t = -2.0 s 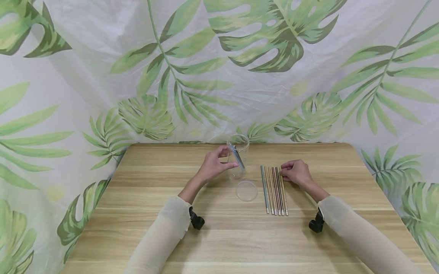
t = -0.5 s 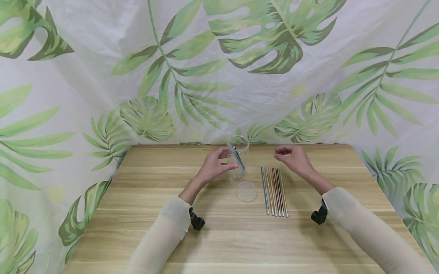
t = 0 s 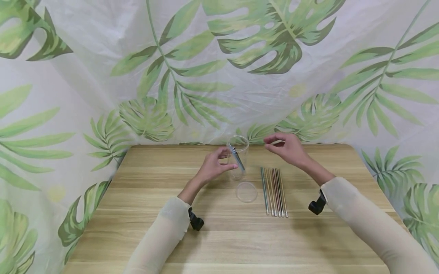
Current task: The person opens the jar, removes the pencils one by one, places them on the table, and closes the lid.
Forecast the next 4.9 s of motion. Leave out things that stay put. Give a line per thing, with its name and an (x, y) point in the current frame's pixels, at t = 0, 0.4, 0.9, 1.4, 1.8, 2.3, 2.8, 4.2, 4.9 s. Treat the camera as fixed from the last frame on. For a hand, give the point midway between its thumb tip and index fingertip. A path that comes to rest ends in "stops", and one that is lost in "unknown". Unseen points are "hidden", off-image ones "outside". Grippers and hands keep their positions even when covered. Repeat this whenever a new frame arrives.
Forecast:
dark navy pencil: (239, 159) (239, 159) (239, 159) (239, 159) (239, 159) (239, 159) (238, 158) (236, 146) (238, 140)
right hand: (256, 144) (246, 138) (234, 137) (227, 140) (224, 144) (223, 146) (222, 145) (224, 134) (230, 127)

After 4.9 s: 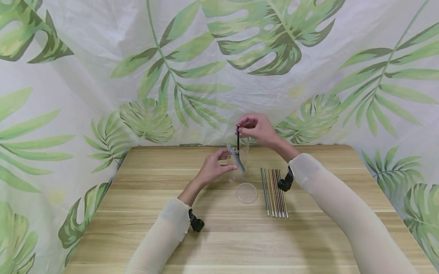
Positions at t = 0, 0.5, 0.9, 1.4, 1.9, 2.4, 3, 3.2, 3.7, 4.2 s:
dark navy pencil: (238, 141) (242, 138) (246, 135) (251, 128) (261, 122) (273, 132) (285, 157) (287, 162) (292, 174) (292, 184)
right hand: (230, 128) (235, 124) (240, 120) (252, 109) (268, 101) (277, 106) (279, 129) (278, 135) (281, 149) (280, 159)

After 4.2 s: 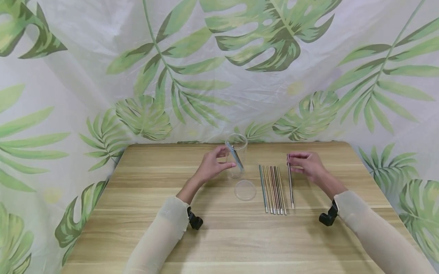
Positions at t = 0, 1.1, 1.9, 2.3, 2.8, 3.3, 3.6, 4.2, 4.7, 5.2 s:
dark navy pencil: (290, 181) (287, 189) stops
right hand: (278, 157) (274, 167) (273, 168) (273, 169) (274, 163) (265, 149) (258, 143) (245, 136) (232, 134) (224, 139)

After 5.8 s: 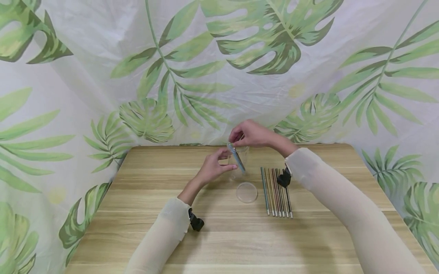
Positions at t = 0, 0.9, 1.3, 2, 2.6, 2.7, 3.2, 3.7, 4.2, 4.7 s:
light blue pencil: (237, 158) (237, 159) (236, 158) (230, 153) (231, 148) (233, 145) (237, 136) (244, 131) (249, 128) (257, 123)
right hand: (224, 145) (223, 146) (222, 145) (221, 140) (224, 130) (226, 128) (233, 119) (244, 114) (253, 110) (263, 106)

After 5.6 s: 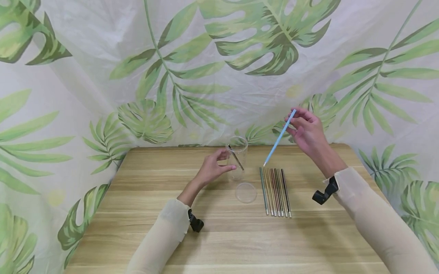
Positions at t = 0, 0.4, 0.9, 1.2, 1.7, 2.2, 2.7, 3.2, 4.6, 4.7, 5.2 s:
light blue pencil: (280, 138) (284, 157) (291, 173) (293, 182) (294, 189) (292, 191) stops
right hand: (281, 115) (279, 130) (280, 149) (280, 157) (280, 166) (279, 169) (278, 170) (278, 172) (267, 155) (264, 152) (250, 140)

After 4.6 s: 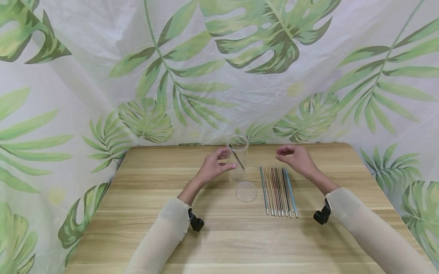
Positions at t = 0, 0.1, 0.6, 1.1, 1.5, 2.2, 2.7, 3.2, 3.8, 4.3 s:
right hand: (267, 154) (264, 152) (251, 139) (236, 135) (228, 139) (223, 145) (222, 147) (221, 147) (221, 146) (221, 142)

